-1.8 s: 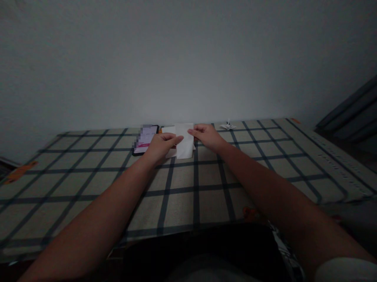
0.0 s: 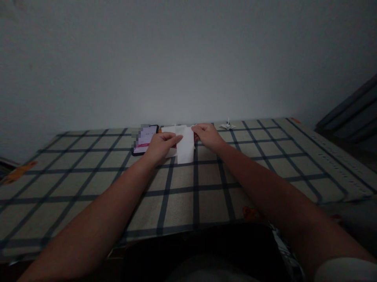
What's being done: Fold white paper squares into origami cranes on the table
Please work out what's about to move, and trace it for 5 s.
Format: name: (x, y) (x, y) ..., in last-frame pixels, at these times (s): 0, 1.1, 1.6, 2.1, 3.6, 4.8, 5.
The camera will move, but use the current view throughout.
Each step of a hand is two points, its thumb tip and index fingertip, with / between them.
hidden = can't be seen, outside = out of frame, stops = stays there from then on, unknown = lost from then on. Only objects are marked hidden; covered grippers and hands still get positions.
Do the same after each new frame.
white paper square: (185, 144) (182, 134) (179, 134) (177, 132) (175, 137) (177, 142) (178, 144)
left hand: (182, 137)/(178, 143) (181, 139)/(179, 143) (182, 139)/(182, 140) (183, 136)/(182, 142) (182, 136)/(179, 134) (186, 144)/(182, 143) (186, 146)/(182, 146)
right hand: (190, 127)/(192, 136) (187, 134)/(189, 137) (185, 138)/(188, 139) (185, 136)/(189, 140) (184, 136)/(186, 137) (185, 142)/(185, 141) (187, 145)/(187, 145)

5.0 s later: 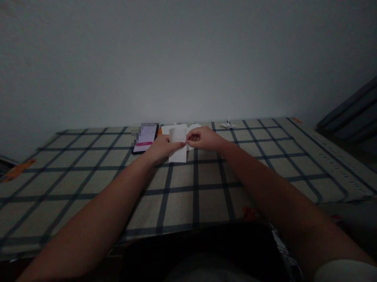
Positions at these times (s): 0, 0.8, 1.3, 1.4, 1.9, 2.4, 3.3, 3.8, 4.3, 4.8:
white paper square: (178, 143) (178, 147) (179, 144) (176, 140) (179, 133) (180, 134) (177, 124) (183, 123) (181, 124) (184, 134)
left hand: (186, 145)/(182, 145) (185, 148)/(181, 152) (186, 145)/(183, 146) (185, 138)/(182, 138) (179, 132)/(178, 138) (184, 138)/(177, 144) (169, 128)/(169, 125) (170, 128)/(171, 123) (175, 129)/(170, 133) (183, 137)/(182, 136)
right hand: (187, 144)/(187, 144) (190, 143)/(190, 144) (194, 127)/(194, 128) (189, 131)/(190, 134) (189, 131)/(189, 131) (180, 144)/(179, 130) (197, 131)/(186, 126) (193, 123)/(192, 128) (194, 121)/(197, 121) (192, 131)/(192, 121)

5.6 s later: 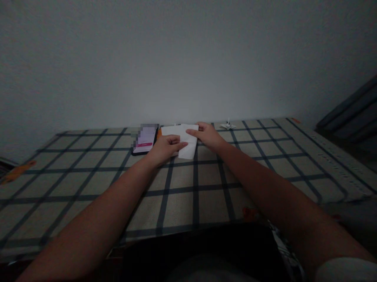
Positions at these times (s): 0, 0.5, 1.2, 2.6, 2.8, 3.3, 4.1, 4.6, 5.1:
white paper square: (188, 141) (188, 141) (187, 143) (185, 142) (184, 140) (178, 136) (173, 134) (168, 129) (174, 133)
left hand: (189, 144)/(181, 149) (188, 144)/(179, 150) (187, 143)/(181, 150) (185, 143)/(175, 151) (183, 141)/(175, 149) (182, 138)/(182, 138) (178, 134)/(177, 134) (173, 128)/(171, 131) (181, 135)/(179, 135)
right hand: (186, 131)/(190, 133) (188, 130)/(190, 133) (191, 123)/(193, 129) (191, 126)/(193, 133) (191, 123)/(193, 131) (185, 138)/(189, 141) (183, 138)/(186, 143) (185, 136)/(187, 140) (184, 132)/(184, 135)

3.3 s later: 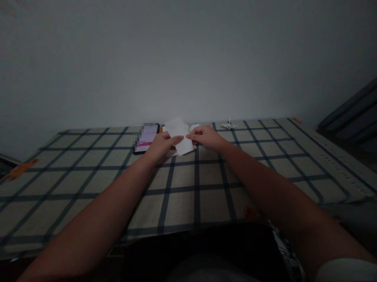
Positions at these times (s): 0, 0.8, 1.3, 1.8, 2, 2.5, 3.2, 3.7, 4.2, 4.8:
white paper square: (179, 136) (174, 133) (170, 128) (176, 132) (175, 136) (173, 135) (173, 133) (185, 134) (183, 136) (187, 130)
left hand: (184, 137)/(183, 138) (180, 133)/(178, 134) (175, 128)/(172, 130) (182, 135)/(181, 134) (184, 134)/(181, 130) (183, 133)/(179, 131) (182, 132)/(180, 130) (177, 133)/(175, 132) (182, 137)/(183, 137) (167, 125)/(170, 127)
right hand: (187, 137)/(191, 141) (185, 138)/(187, 142) (186, 135)/(189, 139) (185, 132)/(186, 134) (184, 134)/(185, 135) (184, 135)/(185, 137) (180, 136)/(183, 140) (190, 129)/(191, 130) (186, 135)/(185, 135) (195, 122)/(195, 123)

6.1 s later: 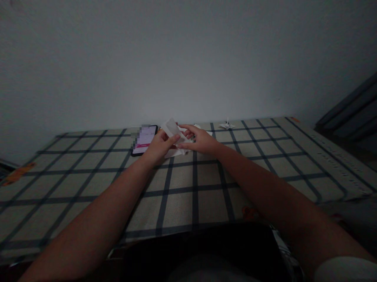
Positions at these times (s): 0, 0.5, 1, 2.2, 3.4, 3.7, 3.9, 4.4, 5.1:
white paper square: (176, 134) (176, 135) (179, 128) (179, 126) (179, 131) (178, 135) stops
left hand: (180, 136)/(179, 130) (183, 139)/(182, 130) (175, 131)/(174, 132) (174, 131)/(174, 132) (181, 138)/(180, 141) (183, 145)/(180, 147) (183, 143)/(181, 141) (184, 142)/(183, 139) (183, 139)/(181, 130)
right hand: (179, 148)/(178, 127) (181, 141)/(178, 133) (192, 127)/(190, 121) (188, 129)/(193, 134) (185, 135)/(192, 139) (184, 140)/(188, 141) (182, 137)/(185, 140) (185, 138)/(188, 140) (184, 135)/(184, 136)

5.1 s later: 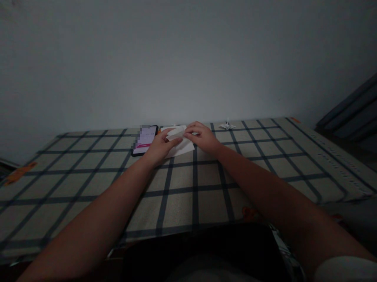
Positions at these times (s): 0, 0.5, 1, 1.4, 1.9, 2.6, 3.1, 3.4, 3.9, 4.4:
white paper square: (177, 135) (178, 136) (181, 136) (182, 138) (182, 139) (182, 139) (181, 136) (183, 136) (185, 134) (183, 132)
left hand: (183, 139)/(181, 131) (182, 139)/(176, 124) (182, 138)/(181, 134) (181, 137)/(180, 137) (182, 139)/(180, 139) (186, 142)/(181, 147) (184, 142)/(177, 148) (186, 143)/(179, 149) (185, 141)/(179, 147) (180, 136)/(178, 139)
right hand: (184, 135)/(184, 136) (184, 136)/(186, 135) (183, 134)/(183, 134) (184, 134)/(183, 135) (184, 137)/(184, 138) (185, 132)/(185, 133) (183, 137)/(188, 142) (183, 139)/(186, 142) (188, 127)/(192, 130) (187, 129)/(188, 132)

